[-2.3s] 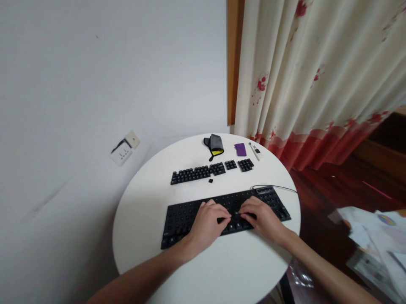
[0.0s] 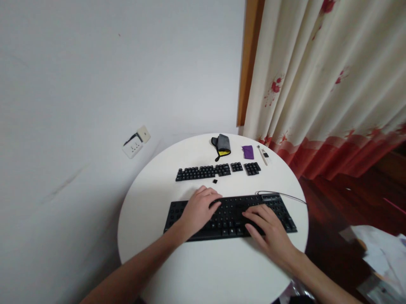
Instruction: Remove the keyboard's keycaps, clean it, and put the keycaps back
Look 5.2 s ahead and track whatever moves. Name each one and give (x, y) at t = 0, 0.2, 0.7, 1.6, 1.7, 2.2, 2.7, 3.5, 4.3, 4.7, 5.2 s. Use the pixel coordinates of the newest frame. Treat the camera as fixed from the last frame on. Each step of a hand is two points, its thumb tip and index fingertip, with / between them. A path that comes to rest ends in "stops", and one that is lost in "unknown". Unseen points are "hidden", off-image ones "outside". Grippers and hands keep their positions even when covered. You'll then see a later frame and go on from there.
black keycap: hidden hidden hidden hidden hidden hidden hidden (251, 179) (273, 218) (275, 220) (274, 222)
black keycap: hidden hidden hidden hidden hidden hidden hidden (256, 181) (279, 216) stops
left hand: (220, 202)/(224, 199) (213, 184)/(216, 180) (217, 183)/(217, 188) (218, 179)/(218, 179) (218, 179)/(218, 179) (217, 177)/(218, 171) (233, 173)/(234, 169) (251, 179)/(251, 182) (275, 220)/(275, 223) (277, 224)/(278, 223) (276, 227)/(275, 226)
right hand: (249, 224)/(242, 216) (250, 220)/(243, 217) (256, 221)/(247, 220) (262, 224)/(254, 224) (263, 225)/(254, 224) (262, 225)/(255, 225) (266, 188)/(260, 187) (258, 181)/(255, 185) (281, 219)/(277, 222) stops

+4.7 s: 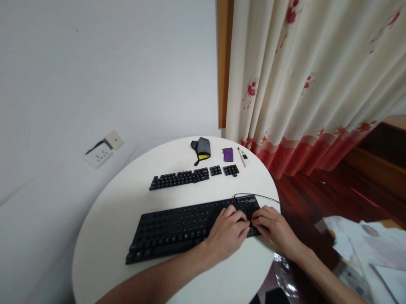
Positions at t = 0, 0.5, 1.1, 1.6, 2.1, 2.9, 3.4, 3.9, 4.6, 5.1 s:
black keycap: (235, 175) (235, 175) (235, 175) (235, 176) (235, 176) (257, 220) (258, 222) (258, 222) hidden hidden
left hand: (251, 229)/(252, 227) (250, 232)/(250, 231) (249, 233)/(246, 231) (214, 232)/(219, 234) (177, 224)/(185, 224) (182, 226)/(187, 229) (172, 223)/(178, 223) (135, 234)/(139, 221) (158, 241)/(153, 219) (156, 240)/(158, 222)
right hand: (256, 224)/(252, 227) (256, 225)/(253, 229) (254, 212)/(252, 215) (238, 179)/(235, 179) (236, 177)/(235, 177) (259, 223)/(254, 226) (261, 226)/(255, 224) (257, 235)/(258, 214) (249, 231)/(257, 208) (250, 230)/(257, 208)

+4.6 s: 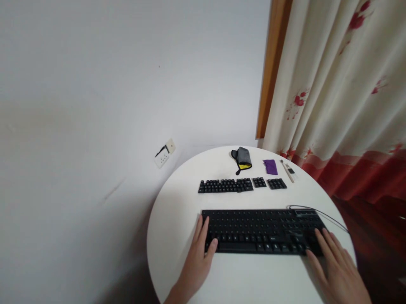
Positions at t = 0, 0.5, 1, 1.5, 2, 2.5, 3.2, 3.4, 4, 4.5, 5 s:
wide black keycap: (201, 191) (201, 191) (201, 191) (201, 191) (202, 193) (199, 199) (203, 228) (203, 231) (204, 232) (205, 232) hidden
black keycap: hidden hidden (206, 192) (206, 192) (207, 194) (207, 200) (211, 223) (212, 226) (211, 230) stops
left hand: (212, 240)/(207, 218) (210, 239)/(210, 222) (203, 222)/(199, 204) (197, 200)/(200, 190) (199, 201)/(203, 191) (199, 200)/(203, 197) (203, 229)/(207, 229) (204, 231)/(208, 232) (203, 240)/(209, 230) (204, 244)/(209, 231) (203, 244)/(208, 230)
right hand: (309, 257)/(318, 231) (310, 256)/(317, 231) (315, 255)/(322, 231) (304, 257)/(302, 244) (208, 200)/(207, 192) (207, 200)/(209, 202) (213, 223)/(211, 225) (213, 226)/(211, 228) (214, 230)/(211, 231) (215, 231)/(211, 232) (211, 233)/(209, 236)

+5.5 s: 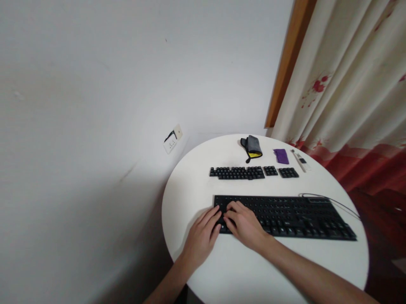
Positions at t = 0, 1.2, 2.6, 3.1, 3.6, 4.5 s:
black keycap: (221, 177) (223, 178) (219, 182) (224, 184) (231, 212) (230, 212)
black keycap: (225, 177) (225, 177) (235, 194) (243, 198) (239, 204) (236, 212)
left hand: (218, 226)/(223, 214) (222, 180)/(225, 180) (219, 183)/(221, 182) (224, 183)/(225, 185) (231, 212)/(234, 216) (229, 212)/(233, 214)
right hand: (226, 218)/(225, 221) (232, 210)/(227, 212) (237, 196)/(234, 195) (246, 200)/(244, 199) (242, 205)/(239, 206) (239, 214)/(236, 215)

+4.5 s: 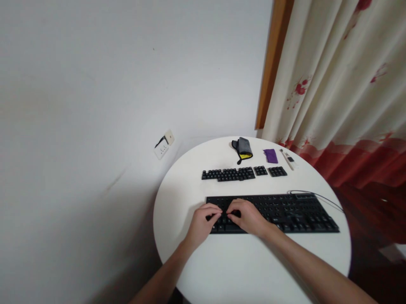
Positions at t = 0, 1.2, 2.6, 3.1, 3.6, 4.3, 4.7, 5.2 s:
black keycap: (223, 180) (223, 180) (223, 180) (223, 180) (223, 180) (223, 180) (223, 188) (224, 188)
left hand: (221, 213)/(224, 216) (222, 218)/(227, 220) (221, 216)/(226, 217) (220, 215)/(226, 217) (217, 202)/(222, 200) (221, 183)/(224, 180) (220, 186)/(222, 182) (220, 190)/(222, 188)
right hand: (230, 216)/(228, 217) (229, 216)/(226, 219) (227, 216)/(229, 220) (228, 218)/(228, 221) (228, 212)/(227, 216) (233, 206)/(231, 211) (234, 196)/(230, 197) (226, 188)/(224, 191)

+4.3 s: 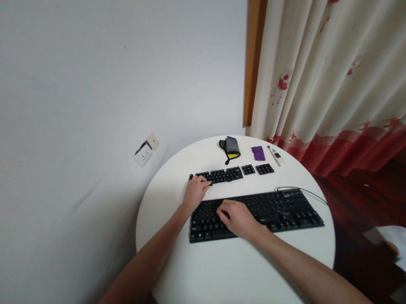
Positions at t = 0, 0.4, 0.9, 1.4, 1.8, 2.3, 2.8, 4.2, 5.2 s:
black keycap: (210, 183) (208, 192) (208, 191) (219, 211) (219, 217) stops
black keycap: (214, 182) (212, 192) (212, 192) (233, 196) (228, 207) (227, 212) (227, 213) (224, 219) (224, 220)
left hand: (209, 186)/(212, 183) (207, 190)/(209, 186) (208, 194)/(210, 192) (220, 212)/(223, 209) (219, 220)/(224, 218) (221, 221)/(223, 221) stops
right hand: (220, 211)/(218, 217) (221, 201)/(218, 201) (213, 192)/(213, 195) (236, 198)/(233, 198) (230, 209)/(227, 210) (228, 214)/(226, 214) (229, 214)/(226, 215) (228, 220)/(223, 225) (227, 222)/(226, 227)

